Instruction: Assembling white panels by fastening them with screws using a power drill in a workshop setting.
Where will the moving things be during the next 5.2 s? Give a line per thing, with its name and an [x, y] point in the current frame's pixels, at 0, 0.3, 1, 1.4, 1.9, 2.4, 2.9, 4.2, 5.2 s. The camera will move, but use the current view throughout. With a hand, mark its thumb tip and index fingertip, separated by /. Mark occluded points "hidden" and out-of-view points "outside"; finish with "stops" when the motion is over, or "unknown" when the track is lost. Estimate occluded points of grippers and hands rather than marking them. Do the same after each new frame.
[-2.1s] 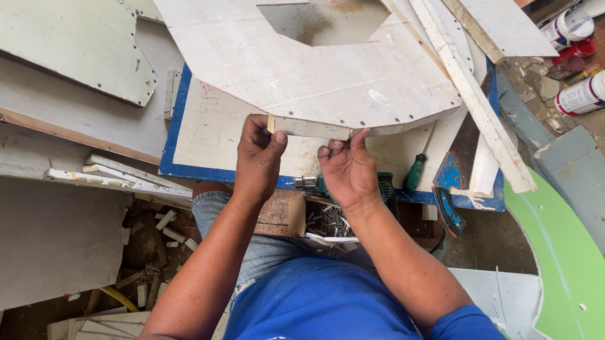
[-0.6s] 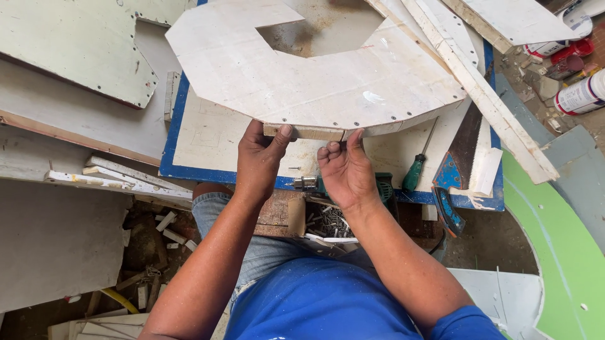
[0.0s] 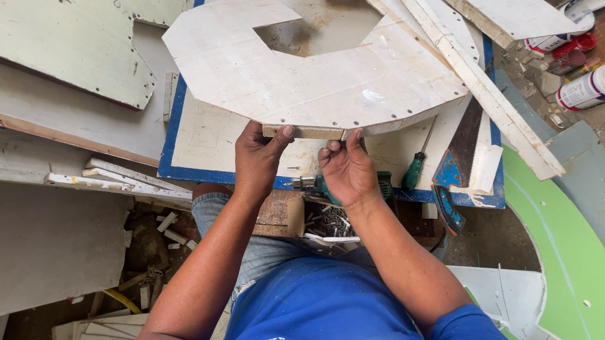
left hand: [289, 126]/[283, 123] [292, 129]/[286, 123] [291, 125]/[281, 119] [319, 131]/[277, 114] [319, 130]/[277, 114] [321, 132]/[280, 116] [318, 125]/[277, 115] [312, 121]/[277, 112] [285, 137]/[272, 123]

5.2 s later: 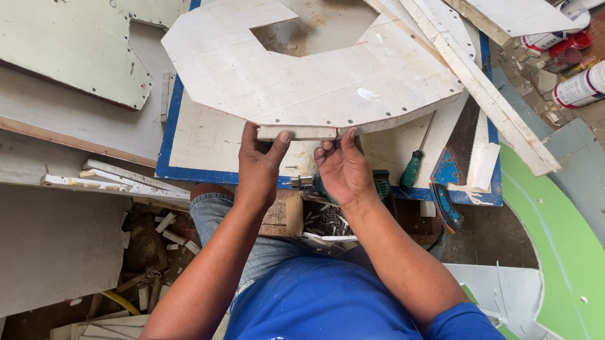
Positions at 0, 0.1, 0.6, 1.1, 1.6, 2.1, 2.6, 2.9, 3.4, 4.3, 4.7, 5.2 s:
left hand: [283, 136]/[270, 122] [284, 139]/[263, 121] [269, 132]/[271, 124] [274, 137]/[271, 125] [270, 127]/[274, 122] [284, 122]/[277, 112] [287, 126]/[278, 116] [291, 124]/[279, 113] [282, 116]/[278, 112] [275, 118]/[270, 119] stops
right hand: [351, 130]/[345, 133] [351, 130]/[345, 132] [348, 131]/[343, 135] [347, 132]/[342, 136] [350, 131]/[346, 134] [349, 131]/[345, 132] [351, 131]/[346, 133] [350, 132]/[344, 137] [348, 133]/[343, 139] [344, 132]/[339, 138] [342, 133]/[336, 142] [340, 137]/[334, 140]

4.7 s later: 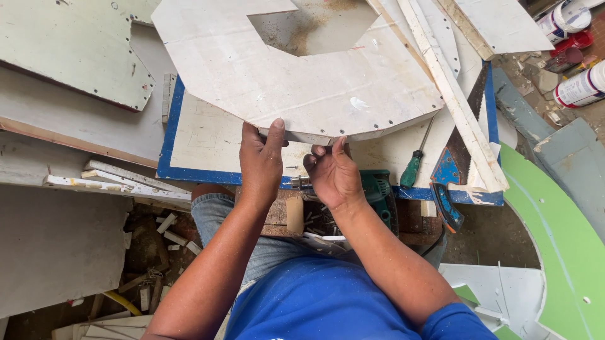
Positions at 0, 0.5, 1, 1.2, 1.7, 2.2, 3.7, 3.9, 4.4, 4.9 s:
white C-shaped panel: [304, 88] [305, 88] [306, 88] [305, 88] [296, 93] [293, 97] [291, 112] stops
short white wooden strip: [296, 136] [296, 136] [297, 137] [297, 137] [283, 139] [281, 143] [279, 156] stops
teal power drill: [374, 185] [374, 185] [374, 185] [374, 185] [374, 185] [374, 185] [374, 185] [374, 185] [374, 185] [354, 183]
left hand: [274, 119]/[270, 121] [271, 120]/[269, 123] [275, 120]/[270, 121] [273, 120]/[270, 121] [263, 125]/[245, 124] [259, 133]/[243, 132] [256, 147]/[250, 149] [258, 149]/[251, 150] [262, 147]/[253, 149] [258, 145]/[247, 147]
right hand: [342, 133]/[336, 142] [340, 137]/[334, 140] [325, 141]/[331, 138] [327, 142]/[333, 140] [321, 133]/[325, 135] [313, 135]/[319, 137] [386, 172]/[383, 161] [401, 163]/[398, 153] [419, 194]/[419, 184] [373, 208]/[382, 198]

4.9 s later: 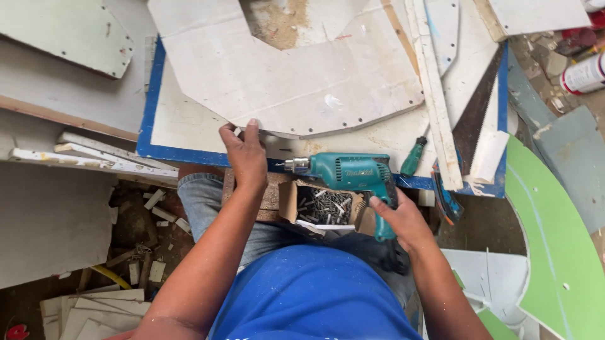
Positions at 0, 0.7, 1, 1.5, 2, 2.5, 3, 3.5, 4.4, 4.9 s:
teal power drill: [354, 172] [331, 150] [263, 104] [253, 106] [231, 129] [242, 138] [222, 151] [235, 153] [239, 130] [229, 117]
left hand: [249, 122]/[237, 124] [253, 122]/[252, 136] [255, 123]/[254, 127] [254, 125]/[254, 127] [253, 124]/[255, 126] [254, 124]/[252, 126] [255, 126]/[244, 123] [258, 126]/[236, 126] [258, 126]/[237, 127] [258, 128]/[251, 134]
right hand: [371, 195]/[380, 184] [416, 177]/[409, 168] [404, 132]/[413, 143] [379, 124]/[386, 109] [381, 144]/[377, 126] [373, 160]/[377, 115] [379, 165]/[379, 128] [384, 167]/[385, 129] [386, 139]/[392, 113] [370, 130]/[375, 107]

